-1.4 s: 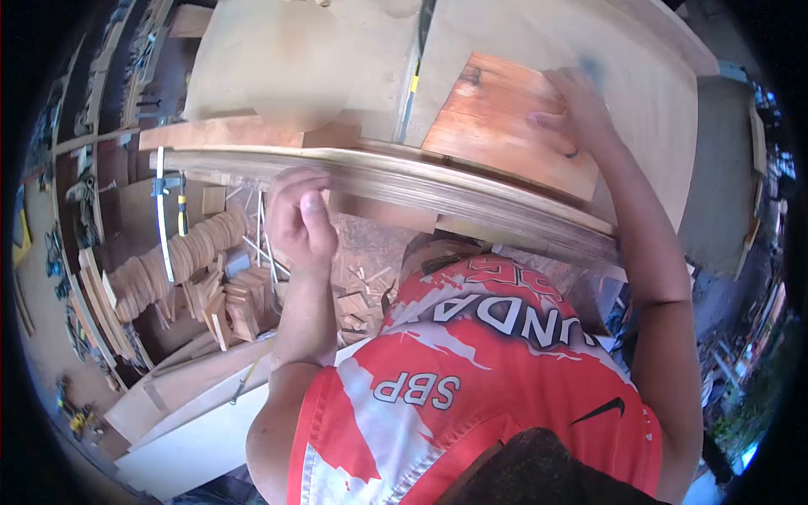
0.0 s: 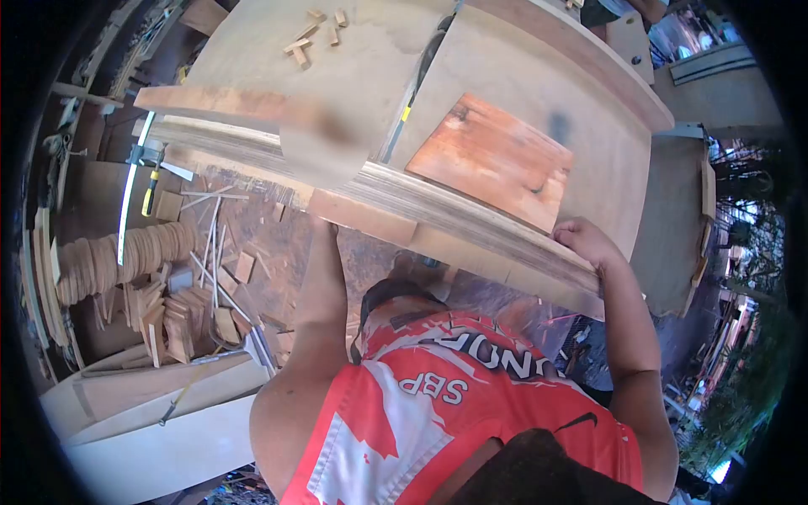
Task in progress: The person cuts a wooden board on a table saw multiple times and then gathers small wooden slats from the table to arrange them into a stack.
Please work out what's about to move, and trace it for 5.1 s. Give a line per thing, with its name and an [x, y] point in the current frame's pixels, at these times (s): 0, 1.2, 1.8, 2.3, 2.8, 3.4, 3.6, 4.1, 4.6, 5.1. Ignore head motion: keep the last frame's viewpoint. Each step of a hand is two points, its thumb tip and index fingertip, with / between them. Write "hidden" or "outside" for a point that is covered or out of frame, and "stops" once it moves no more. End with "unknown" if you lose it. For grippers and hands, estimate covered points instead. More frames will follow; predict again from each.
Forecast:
reddish wooden board: [492, 160] [489, 153] [480, 148] [483, 150] [484, 146] [496, 129] [498, 119] [500, 114] [481, 190] [483, 196]
plywood crosscut sled: [410, 114] [410, 114] [410, 114] [410, 114] [456, 126] [436, 133] [436, 126] [419, 123] [382, 189] [395, 221]
left hand: [316, 182]/[320, 176] [311, 179]/[318, 170] [296, 215]/[301, 208] [321, 175]/[330, 167] [515, 224]/[500, 222] [524, 211]/[509, 211] [526, 205]/[509, 204] [528, 199]/[514, 186] [407, 332]/[402, 326] [320, 258]/[324, 259]
right hand: [557, 235]/[552, 241] [502, 154]/[527, 119] [501, 153]/[525, 119] [503, 153]/[528, 120] [502, 157]/[526, 120] [514, 148]/[540, 107] [515, 143]/[541, 103] [518, 140]/[538, 110] [501, 205]/[523, 159] [498, 240]/[521, 196]

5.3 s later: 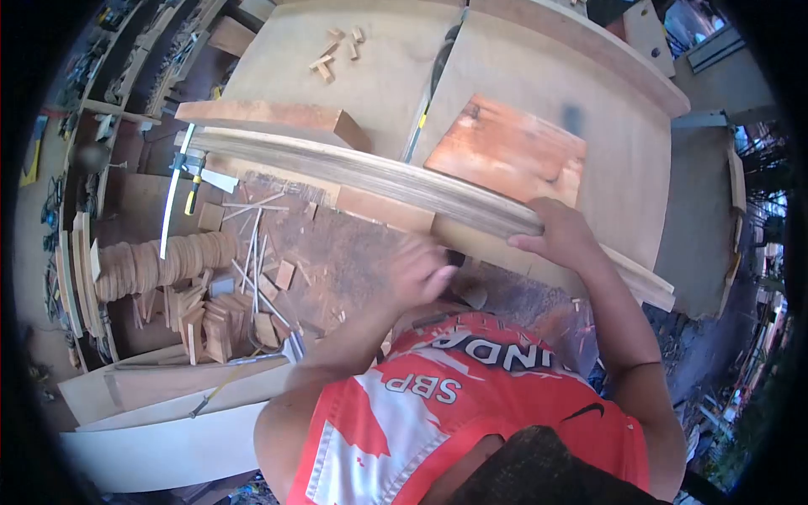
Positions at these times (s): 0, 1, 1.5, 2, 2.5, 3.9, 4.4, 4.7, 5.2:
reddish wooden board: [508, 151] [508, 151] [508, 151] [508, 151] [508, 151] [479, 183] [471, 183] [484, 152] [497, 120]
plywood crosscut sled: [423, 116] [423, 116] [423, 116] [423, 116] [423, 116] [423, 116] [406, 152] [418, 129] [435, 100]
left hand: [447, 258]/[439, 255] [483, 261]/[475, 248] [442, 259]/[444, 246] [501, 256]/[478, 218] [497, 254]/[473, 217] [496, 254]/[468, 225] [474, 245]/[465, 245] [479, 207]/[471, 209] [362, 212]/[364, 211]
right hand: [515, 240]/[532, 204] [364, 172]/[375, 171] [582, 213]/[590, 215] [566, 267]/[559, 265] [548, 258]/[547, 261] [528, 186]/[535, 146] [511, 184]/[524, 143] [514, 157]/[527, 117] [523, 117]/[534, 86]

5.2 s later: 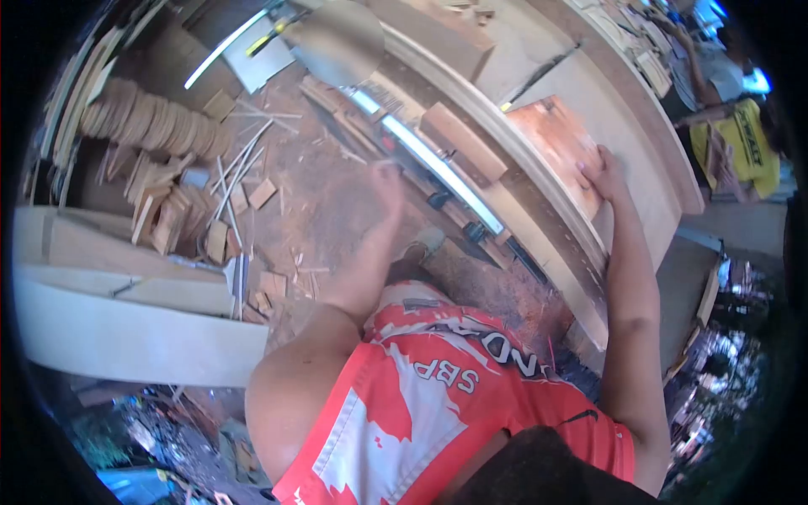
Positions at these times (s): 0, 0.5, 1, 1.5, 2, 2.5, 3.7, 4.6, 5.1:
reddish wooden board: [555, 149] [555, 149] [551, 129] [551, 129] [551, 129] [556, 146] [559, 146] [561, 138] [566, 137]
plywood crosscut sled: [511, 104] [514, 96] [514, 96] [514, 96] [514, 96] [514, 96] [514, 96] [538, 90] [545, 86]
left hand: [402, 159]/[404, 159] [385, 132]/[391, 131] [389, 131]/[394, 128] [383, 225]/[384, 231] [371, 186]/[378, 184] [397, 109]/[405, 109] [452, 205]/[444, 208] [593, 190]/[584, 188] [592, 187]/[582, 186]
right hand: [578, 159]/[597, 140] [581, 165]/[602, 144] [564, 101]/[573, 82] [491, 12]/[483, 2] [539, 41]/[539, 22] [587, 161]/[603, 147] [582, 158]/[601, 143] [583, 153]/[604, 138] [586, 153]/[607, 138]

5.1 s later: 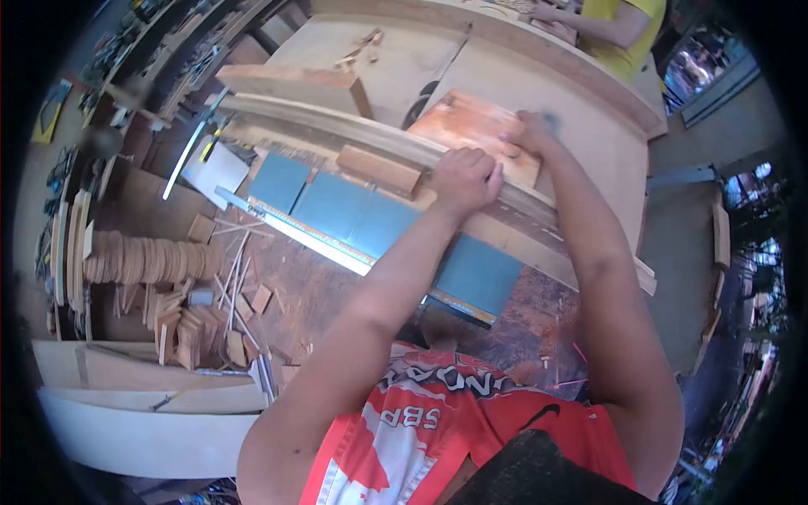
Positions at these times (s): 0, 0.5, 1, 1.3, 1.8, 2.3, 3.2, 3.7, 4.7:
reddish wooden board: [477, 133] [480, 126] [481, 121] [471, 164] [469, 159] [471, 156] [504, 140] [497, 153] [497, 153]
plywood crosscut sled: [425, 98] [426, 101] [423, 106] [412, 138] [404, 139] stops
left hand: [497, 162]/[486, 166] [500, 164]/[489, 167] [501, 157]/[489, 160] [448, 272]/[438, 268] [325, 225]/[335, 225] [478, 217]/[473, 195] [470, 226]/[472, 190] [448, 268]/[455, 230] [453, 259]/[457, 223]
right hand: [501, 136]/[518, 112] [504, 132]/[522, 109] [509, 132]/[522, 110] [503, 156]/[516, 131] [501, 159]/[517, 131] [500, 133]/[525, 134] [544, 190]/[552, 180] [395, 175]/[404, 179] [378, 189]/[377, 185]

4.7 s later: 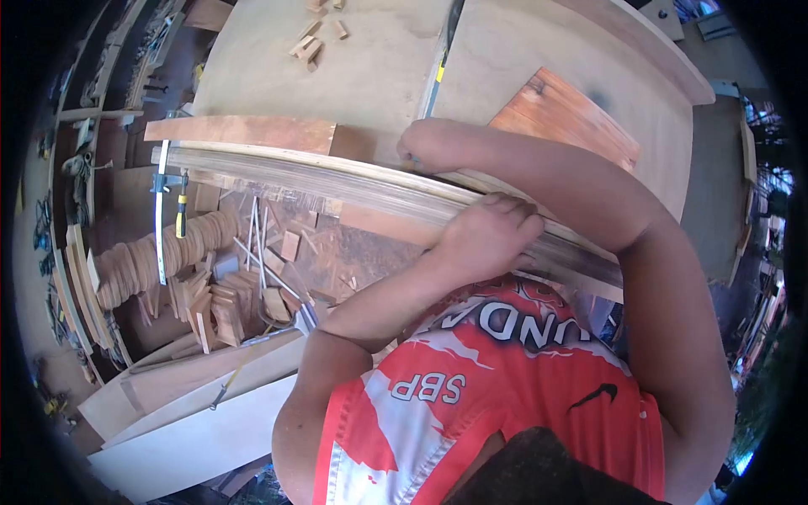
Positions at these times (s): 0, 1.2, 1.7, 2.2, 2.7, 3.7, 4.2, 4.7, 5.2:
thin wooden strip: [477, 181] [448, 168] hidden hidden hidden hidden hidden hidden hidden
bunch of small wooden slats: [316, 35] [316, 35] [316, 35] [316, 35] [324, 35] [330, 46] [334, 44] outside outside
left hand: [527, 262]/[531, 222] [514, 242]/[510, 215] [510, 237]/[495, 215] [432, 249]/[427, 238] [209, 130]/[199, 119] [216, 135]/[209, 119] [214, 135]/[208, 120] [212, 144]/[200, 133] [306, 230]/[301, 224]
right hand: [420, 161]/[416, 154] [514, 184]/[518, 198] [533, 180]/[536, 174] [423, 85]/[420, 77] outside [307, 15]/[300, 5] [303, 39]/[302, 23] [237, 31]/outside [268, 157]/[212, 138]

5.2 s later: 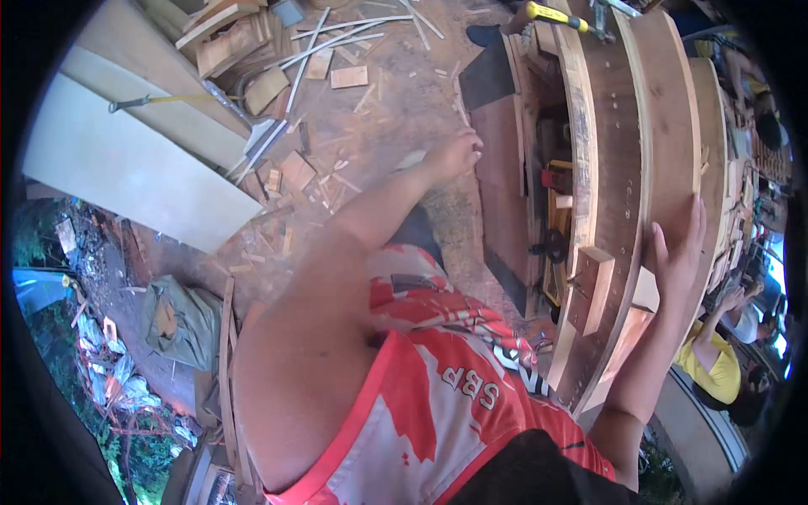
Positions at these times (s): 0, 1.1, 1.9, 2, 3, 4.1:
thin wooden strip: [461, 104] [487, 117] [623, 317] [635, 355] [601, 371] [590, 372]
left hand: [481, 150]/[484, 140] [462, 110]/[447, 120] [633, 287]/[616, 265] [646, 328]/[635, 309] [620, 356]/[617, 342] [615, 362]/[612, 347]
right hand: [662, 222]/[698, 191] [668, 228]/[700, 200] [611, 362]/[626, 341] [620, 386]/[636, 369] [592, 393]/[588, 384] [583, 390]/[583, 385]

